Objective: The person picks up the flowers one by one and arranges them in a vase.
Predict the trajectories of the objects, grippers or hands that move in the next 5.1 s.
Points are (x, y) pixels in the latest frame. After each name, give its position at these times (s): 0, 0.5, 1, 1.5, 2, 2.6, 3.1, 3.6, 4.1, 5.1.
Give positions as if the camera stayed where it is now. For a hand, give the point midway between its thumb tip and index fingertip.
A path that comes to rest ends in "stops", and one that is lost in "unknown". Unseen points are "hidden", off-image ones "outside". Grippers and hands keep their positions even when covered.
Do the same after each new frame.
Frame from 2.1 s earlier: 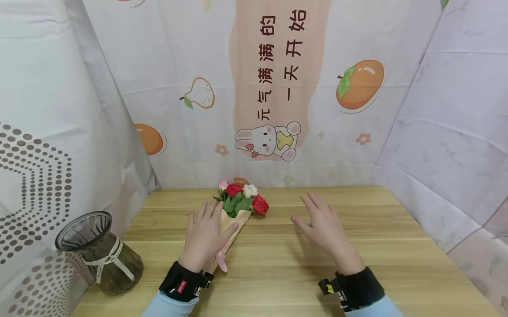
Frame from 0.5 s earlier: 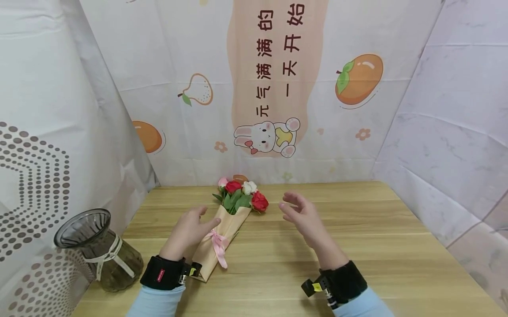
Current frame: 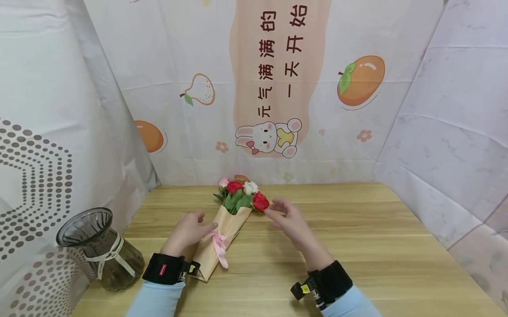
paper-wrapped flower bouquet: (229, 223) (229, 223) (229, 223) (229, 223) (230, 226) (237, 228) (244, 229) (253, 230) (261, 230) (270, 231)
pink ribbon: (217, 241) (217, 241) (217, 241) (218, 242) (221, 246) (231, 250) (242, 251) (254, 252) (264, 252) (273, 252)
left hand: (214, 221) (218, 227) (220, 225) (221, 227) (223, 227) (231, 231) (240, 232) (250, 234) (260, 235) (268, 234)
right hand: (272, 207) (261, 215) (252, 218) (249, 221) (255, 220) (265, 221) (280, 223) (290, 225) (296, 228) (305, 227)

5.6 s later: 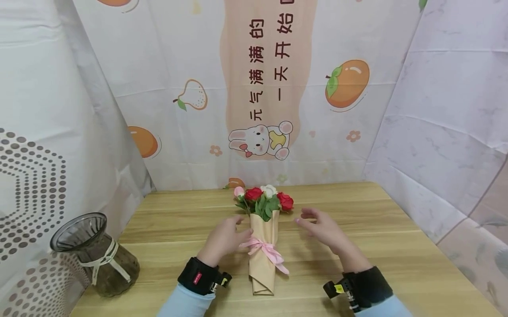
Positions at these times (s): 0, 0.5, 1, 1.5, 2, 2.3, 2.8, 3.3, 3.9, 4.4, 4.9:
left hand: (253, 226) (252, 226) (255, 235) (258, 243) (256, 249) (257, 251) (256, 258) (255, 259) (253, 253) (253, 249) (253, 246)
right hand: (303, 217) (300, 218) (294, 231) (290, 249) (292, 268) (292, 275) (291, 279) (289, 278) (291, 275) (290, 269) (288, 257)

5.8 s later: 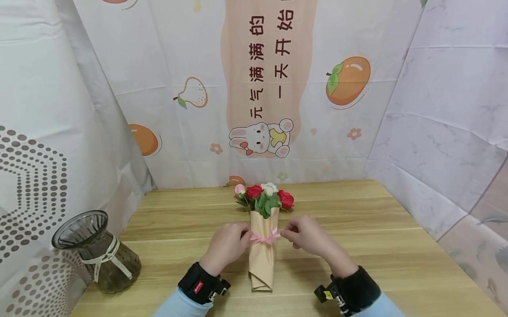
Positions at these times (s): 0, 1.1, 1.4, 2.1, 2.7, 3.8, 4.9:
right hand: (289, 239) (294, 237) (295, 237) (296, 238) (298, 238) (300, 238) (302, 237)

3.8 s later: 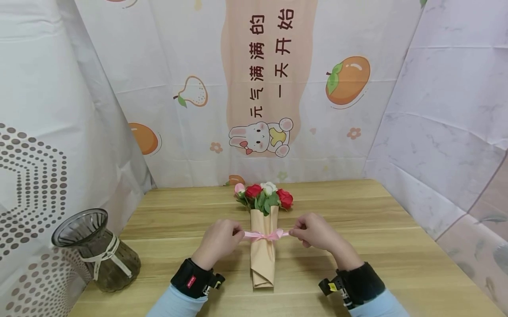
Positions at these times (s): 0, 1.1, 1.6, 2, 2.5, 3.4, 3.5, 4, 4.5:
right hand: (299, 237) (302, 236) (303, 235) (304, 234) (305, 234) (310, 235) (310, 235) (306, 233) (298, 242)

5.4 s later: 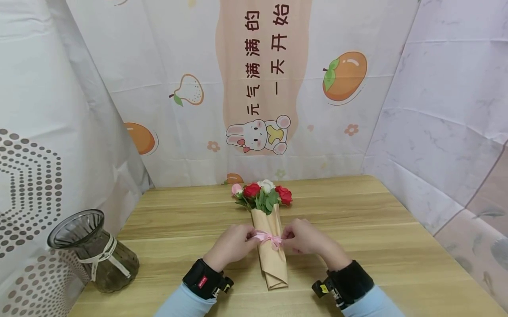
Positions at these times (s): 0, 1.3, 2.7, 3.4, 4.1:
left hand: (262, 243) (257, 243) (254, 242) stops
right hand: (286, 247) (285, 238) (291, 234) (296, 231) (299, 230)

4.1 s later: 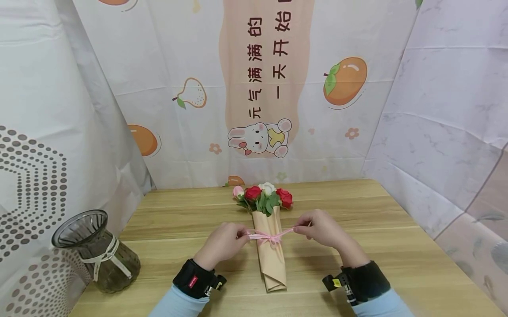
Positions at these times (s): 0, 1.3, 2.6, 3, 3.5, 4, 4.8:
left hand: (252, 241) (249, 239) (246, 235) (245, 234) (244, 234) (242, 233) (239, 230)
right hand: (299, 232) (307, 227) (313, 224) (316, 222) (320, 219) (324, 218) (328, 217)

